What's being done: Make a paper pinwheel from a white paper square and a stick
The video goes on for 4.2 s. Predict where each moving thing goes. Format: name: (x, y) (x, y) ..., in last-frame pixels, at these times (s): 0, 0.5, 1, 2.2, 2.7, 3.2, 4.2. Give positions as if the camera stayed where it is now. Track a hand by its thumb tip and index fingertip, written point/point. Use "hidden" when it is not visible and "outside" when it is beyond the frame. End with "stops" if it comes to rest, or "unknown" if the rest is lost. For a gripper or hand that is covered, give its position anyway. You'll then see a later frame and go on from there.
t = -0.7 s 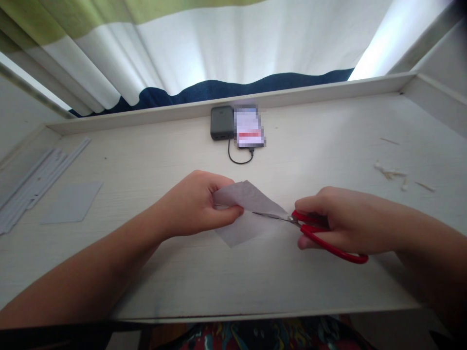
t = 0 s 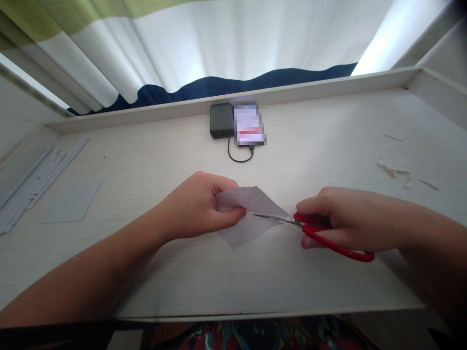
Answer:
white paper square with diagonal slits: (248, 213) (250, 213) (248, 210) (265, 205) (259, 185) (255, 183) (237, 169)
red-handled scissors: (308, 227) (303, 225) (302, 223) (325, 170) (339, 166) (332, 168) (304, 197)
left hand: (244, 212)/(243, 216) (243, 214)/(243, 220) (242, 213)/(243, 214) (225, 162)/(249, 188) (252, 199)/(247, 200) (242, 190)/(243, 187) (233, 173)/(232, 164)
right hand: (302, 243)/(321, 238) (298, 243)/(319, 238) (294, 238)/(319, 233) (290, 184)/(300, 190) (299, 172)/(303, 181) (293, 177)/(299, 189) (291, 220)/(306, 207)

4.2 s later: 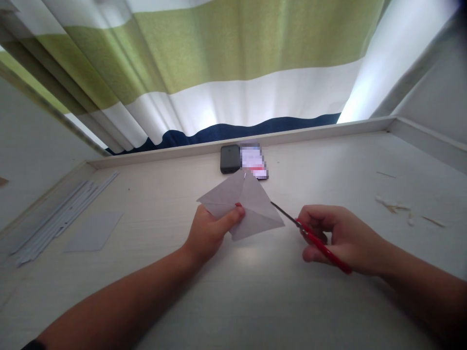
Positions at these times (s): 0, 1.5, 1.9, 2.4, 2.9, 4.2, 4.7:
white paper square with diagonal slits: (246, 205) (243, 205) (244, 206) (244, 209) (251, 214) (256, 220) (258, 222)
red-handled scissors: (308, 233) (316, 238) (315, 238) (315, 243) (312, 244) (307, 244) (304, 244)
left hand: (243, 209)/(241, 200) (237, 208)/(232, 213) (238, 208)/(235, 211) (236, 210)/(232, 215) (243, 216)/(241, 219) (251, 224)/(248, 224) (253, 225)/(250, 226)
right hand: (297, 257)/(311, 243) (310, 259)/(324, 253) (308, 257)/(322, 254) (307, 268)/(326, 256) (304, 268)/(321, 257) (298, 265)/(317, 255) (295, 261)/(317, 255)

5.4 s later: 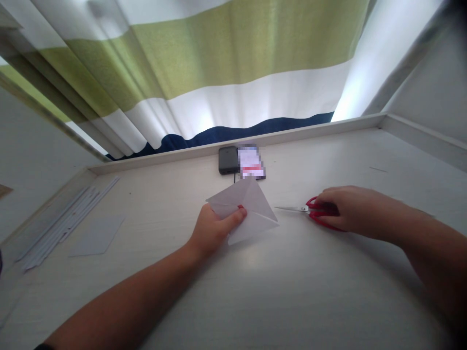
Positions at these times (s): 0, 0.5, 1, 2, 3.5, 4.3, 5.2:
white paper square with diagonal slits: (247, 209) (269, 249) (269, 259) (268, 253) (269, 255) (269, 256) (272, 249)
left hand: (246, 210)/(244, 206) (270, 250)/(270, 244) (267, 264)/(267, 259) (272, 263)/(267, 252) (275, 266)/(275, 253) (278, 274)/(276, 251) (277, 255)/(273, 245)
right hand: (315, 215)/(316, 213) (306, 229)/(279, 221) (308, 251)/(291, 256) (277, 259)/(277, 259) (285, 254)/(279, 254) (283, 255)/(278, 255) (276, 259)/(265, 249)

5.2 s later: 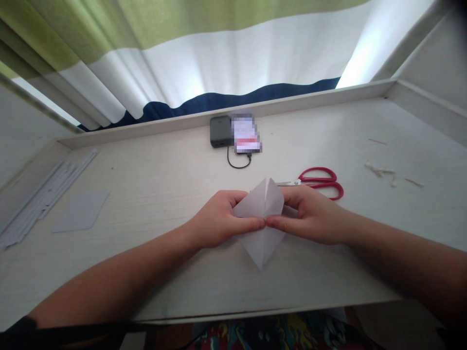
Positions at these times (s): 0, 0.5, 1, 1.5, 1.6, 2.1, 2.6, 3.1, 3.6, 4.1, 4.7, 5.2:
white paper square with diagonal slits: (263, 218) (262, 218) (262, 223) (265, 216) (265, 217) (256, 200) (250, 195) (252, 199) (254, 198) (256, 198) (257, 199) (260, 203)
left hand: (269, 223)/(265, 215) (267, 224)/(263, 212) (261, 206)/(259, 193) (267, 223)/(263, 196) (266, 225)/(264, 199) (254, 197)/(248, 184) (248, 190)/(246, 181) (250, 193)/(249, 186) (257, 204)/(253, 191) (261, 211)/(259, 195) (262, 203)/(257, 195) (263, 207)/(258, 202)
right hand: (267, 226)/(257, 218) (266, 223)/(260, 221) (267, 225)/(265, 228) (268, 222)/(257, 216) (268, 224)/(258, 219) (280, 208)/(277, 183) (279, 216)/(271, 217) (277, 217)/(273, 216) (269, 204)/(271, 208) (267, 202)/(274, 207) (265, 204)/(275, 207) (268, 214)/(269, 199)

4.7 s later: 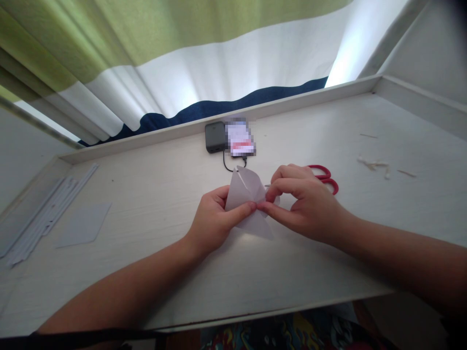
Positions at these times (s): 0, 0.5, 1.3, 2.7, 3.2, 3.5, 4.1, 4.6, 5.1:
white paper square with diagonal slits: (253, 201) (256, 205) (263, 209) (270, 192) (268, 194) (264, 198) (263, 204) (264, 202) (269, 187)
left hand: (258, 204)/(253, 197) (258, 208)/(255, 204) (265, 219)/(259, 203) (256, 218)/(266, 200) (258, 212)/(256, 203) (262, 212)/(245, 206) (262, 213)/(237, 198) (261, 212)/(240, 197) (251, 222)/(243, 184)
right hand: (261, 205)/(271, 207) (264, 215)/(264, 200) (270, 218)/(271, 225) (271, 200)/(262, 199) (271, 202)/(260, 199) (268, 205)/(259, 203) (266, 213)/(255, 207) (268, 208)/(259, 204) (272, 188)/(268, 188)

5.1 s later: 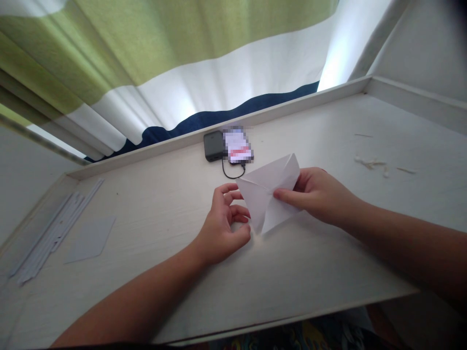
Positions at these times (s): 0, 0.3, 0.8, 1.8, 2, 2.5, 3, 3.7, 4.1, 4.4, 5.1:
white paper square with diagonal slits: (269, 193) (269, 194) (267, 206) (266, 203) (268, 204) (266, 200) (264, 203) (264, 204) (263, 202) (265, 199) (268, 198)
left hand: (253, 228)/(243, 191) (249, 221)/(252, 205) (259, 222)/(265, 221) (245, 226)/(256, 216) (254, 230)/(268, 230) (260, 217)/(261, 218) (262, 217)/(260, 220) (245, 231)/(248, 221) (248, 201)/(238, 182) (244, 200)/(237, 200) (263, 220)/(268, 211)
right hand: (271, 194)/(267, 193) (273, 193)/(268, 193) (272, 212)/(266, 213) (267, 209)/(259, 207) (267, 204)/(261, 204) (265, 211)/(262, 213) (264, 216)/(256, 214) (267, 209)/(265, 211) (266, 208)/(264, 208) (269, 204)/(266, 204) (266, 209)/(262, 207)

